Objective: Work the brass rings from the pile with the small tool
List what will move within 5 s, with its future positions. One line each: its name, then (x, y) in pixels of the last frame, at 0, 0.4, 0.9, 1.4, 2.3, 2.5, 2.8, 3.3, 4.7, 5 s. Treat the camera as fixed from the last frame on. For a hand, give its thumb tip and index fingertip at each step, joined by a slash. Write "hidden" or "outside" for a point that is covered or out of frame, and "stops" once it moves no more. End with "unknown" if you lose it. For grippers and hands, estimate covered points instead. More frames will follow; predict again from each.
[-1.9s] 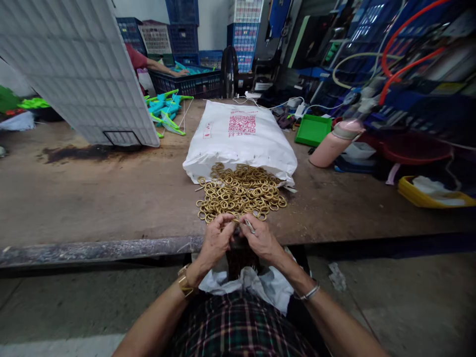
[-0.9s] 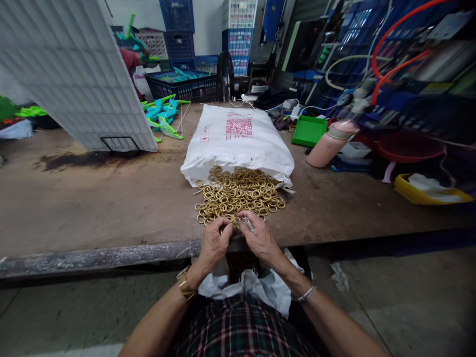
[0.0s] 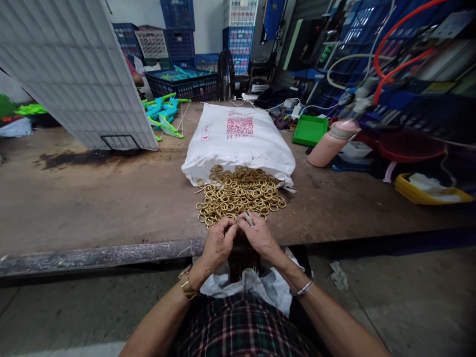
small metal blade tool: (249, 220) (248, 218) (243, 228) (239, 229) (236, 228) (234, 230) (232, 230) (245, 228) (252, 231) (251, 231)
handful of brass rings: (235, 224) (235, 226) (234, 227) (232, 230) (228, 230) (227, 234) (224, 238) (227, 250) (233, 241) (233, 240)
left hand: (237, 226)/(239, 232) (237, 225)/(236, 231) (235, 223)/(233, 228) (234, 223)/(231, 230) (228, 226)/(228, 233) (228, 228)/(227, 234) (226, 228)/(225, 235) (232, 237)/(232, 240) (239, 228)/(233, 233) (239, 227)/(234, 233)
right hand: (239, 219)/(239, 226) (239, 217)/(240, 227) (245, 229)/(240, 229) (245, 233)/(240, 228) (242, 231)/(235, 226) (241, 232)/(235, 228) (239, 230)/(235, 227) (234, 226)/(236, 238) (242, 229)/(239, 232) (240, 229)/(237, 231)

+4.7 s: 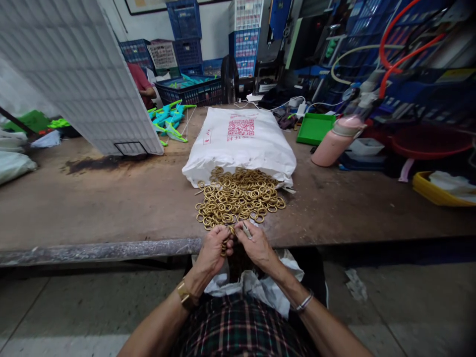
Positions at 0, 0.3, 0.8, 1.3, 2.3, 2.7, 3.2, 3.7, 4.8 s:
small metal blade tool: (246, 231) (246, 231) (246, 230) (246, 227) (247, 224) (244, 230) (245, 223) (244, 224) (235, 233)
handful of brass rings: (227, 240) (227, 239) (231, 234) (233, 232) (230, 233) (227, 236) (226, 240) (229, 236) (225, 232)
left hand: (232, 227)/(227, 232) (232, 226)/(228, 233) (232, 229)/(230, 223) (235, 229)/(233, 232) (230, 226)/(227, 226) (228, 226)/(229, 229) (228, 227)/(230, 231) (230, 226)/(229, 229) (224, 224)/(223, 230)

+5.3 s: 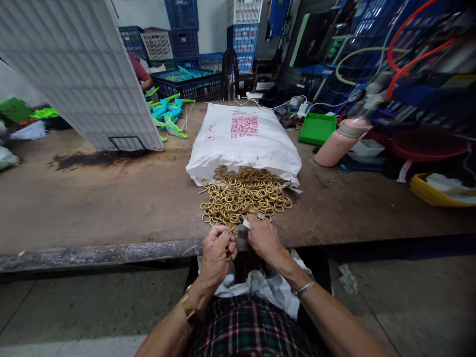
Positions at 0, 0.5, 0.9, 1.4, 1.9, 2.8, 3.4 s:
small metal blade tool: (246, 223) (246, 224) (248, 226) (251, 228) (249, 235) (257, 227) (255, 228)
handful of brass rings: (231, 239) (226, 241) (232, 243) (235, 240) (238, 236) (244, 236) (243, 236)
left hand: (230, 228)/(228, 233) (228, 226)/(226, 229) (235, 230)/(229, 235) (239, 232)/(236, 238) (240, 232)/(237, 239) (247, 234)/(245, 240) (244, 236)/(243, 245)
right hand: (254, 228)/(249, 226) (237, 223)/(240, 235) (238, 226)/(237, 231) (240, 225)/(240, 232) (243, 234)/(239, 235) (246, 226)/(250, 238) (244, 228)/(246, 238)

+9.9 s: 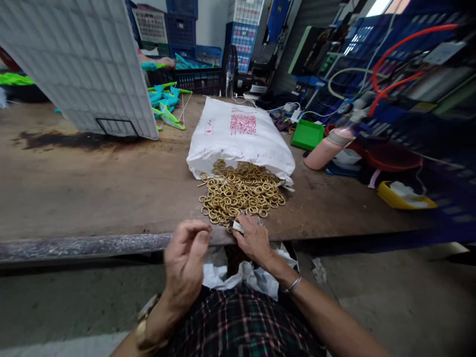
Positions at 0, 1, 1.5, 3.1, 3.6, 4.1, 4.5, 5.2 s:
small metal blade tool: (237, 227) (253, 219) (255, 218) (234, 212) (236, 212) (243, 213) (246, 217) (236, 226)
brass ring: (230, 228) (239, 228) (241, 227) (230, 231) (230, 224) (231, 217) (232, 222) (231, 224)
left hand: (206, 235)/(209, 232) (244, 226)/(243, 231) (247, 223)/(244, 231) (241, 225)/(235, 223) unknown
right hand: (237, 228)/(236, 225) (242, 218)/(240, 224) (245, 218)/(245, 226) (239, 215)/(236, 211) (236, 216)/(234, 212) (237, 213)/(237, 220) (236, 215)/(235, 224) (239, 229)/(233, 230)

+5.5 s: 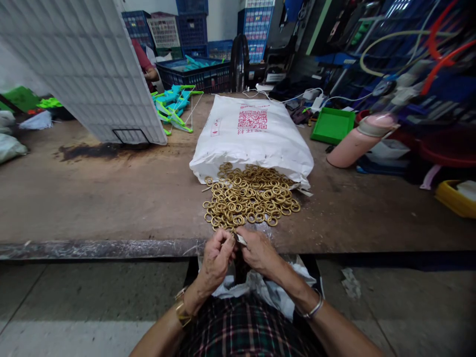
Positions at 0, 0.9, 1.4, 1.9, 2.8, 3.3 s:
small metal blade tool: (240, 239) (243, 225) (246, 227) (249, 228) (250, 227) (244, 234)
left hand: (235, 235)/(232, 245) (231, 248)/(239, 252) unknown
right hand: (242, 243)/(234, 241) (239, 223)/(238, 220) unknown

